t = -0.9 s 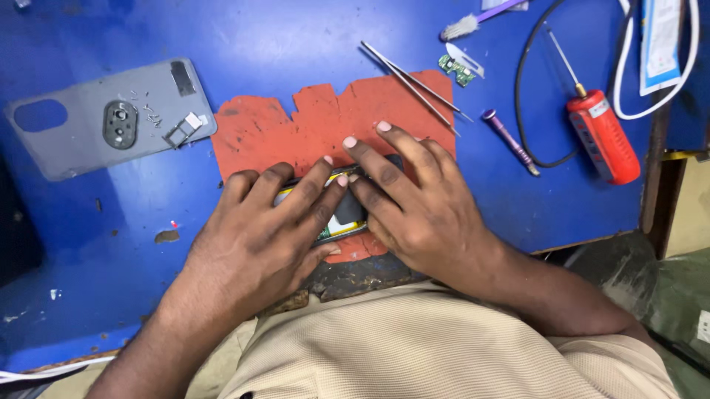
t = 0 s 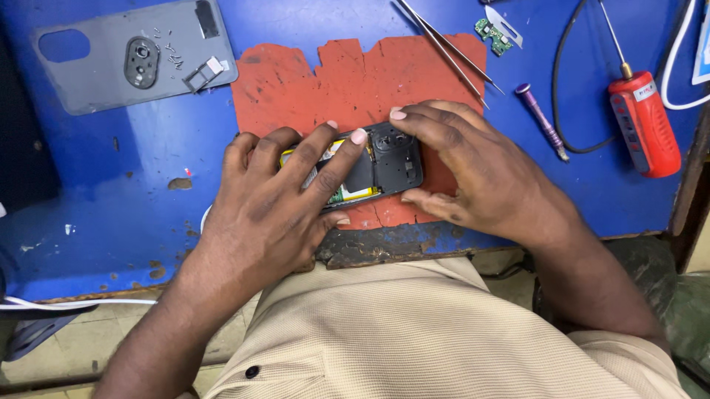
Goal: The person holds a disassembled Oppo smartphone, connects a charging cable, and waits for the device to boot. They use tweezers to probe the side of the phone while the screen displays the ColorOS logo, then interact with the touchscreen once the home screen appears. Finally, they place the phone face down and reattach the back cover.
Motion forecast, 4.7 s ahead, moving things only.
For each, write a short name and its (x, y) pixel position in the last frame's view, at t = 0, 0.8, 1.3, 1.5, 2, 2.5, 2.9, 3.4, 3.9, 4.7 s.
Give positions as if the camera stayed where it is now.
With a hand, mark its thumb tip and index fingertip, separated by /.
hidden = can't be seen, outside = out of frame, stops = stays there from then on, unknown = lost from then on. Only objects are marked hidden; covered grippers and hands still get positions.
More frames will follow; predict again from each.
black Oppo smartphone: (353, 168) (357, 165) (358, 164) (357, 169) (353, 158) (359, 154) (363, 159) (381, 168) (396, 184) (402, 159)
white charging cable: (94, 301) (94, 301) (94, 301) (94, 301) (75, 348) (65, 358) (76, 378) (94, 372) (105, 370) (113, 346)
left hand: (336, 219)/(358, 138) (345, 216)/(353, 134) (344, 214)/(352, 130) (340, 217)/(353, 141) (321, 187)/(326, 162) (343, 173)/(326, 165) (347, 190)/(334, 170) (363, 196)/(348, 178) (369, 214)/(366, 195) (331, 207)/(355, 183)
right hand: (404, 205)/(398, 115) (408, 203)/(404, 138) (406, 202)/(403, 139) (403, 201)/(402, 147) (388, 194)/(400, 149) (401, 157)/(400, 139) (421, 143)/(426, 124) (383, 161)/(420, 111) (400, 156)/(442, 135) (372, 170)/(379, 159)

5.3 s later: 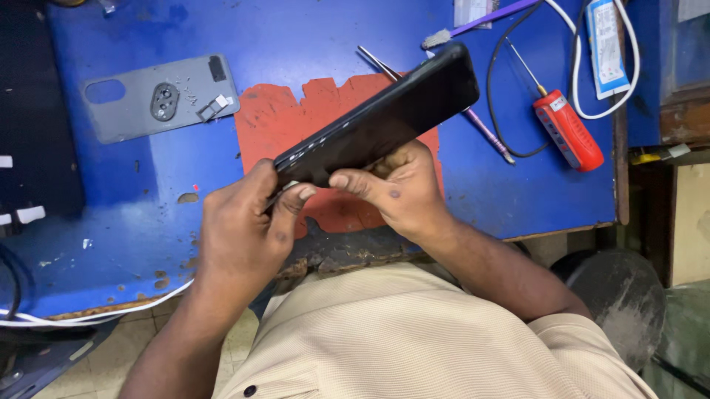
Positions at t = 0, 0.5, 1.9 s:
black Oppo smartphone: (375, 120) (464, 64) (355, 114)
white charging cable: (117, 313) (79, 326) (111, 306)
left hand: (316, 181)/(290, 185) (288, 190)/(284, 192) (327, 176)/(305, 176)
right hand: (340, 178)/(338, 154) (395, 131)/(394, 102) (369, 139)/(380, 134)

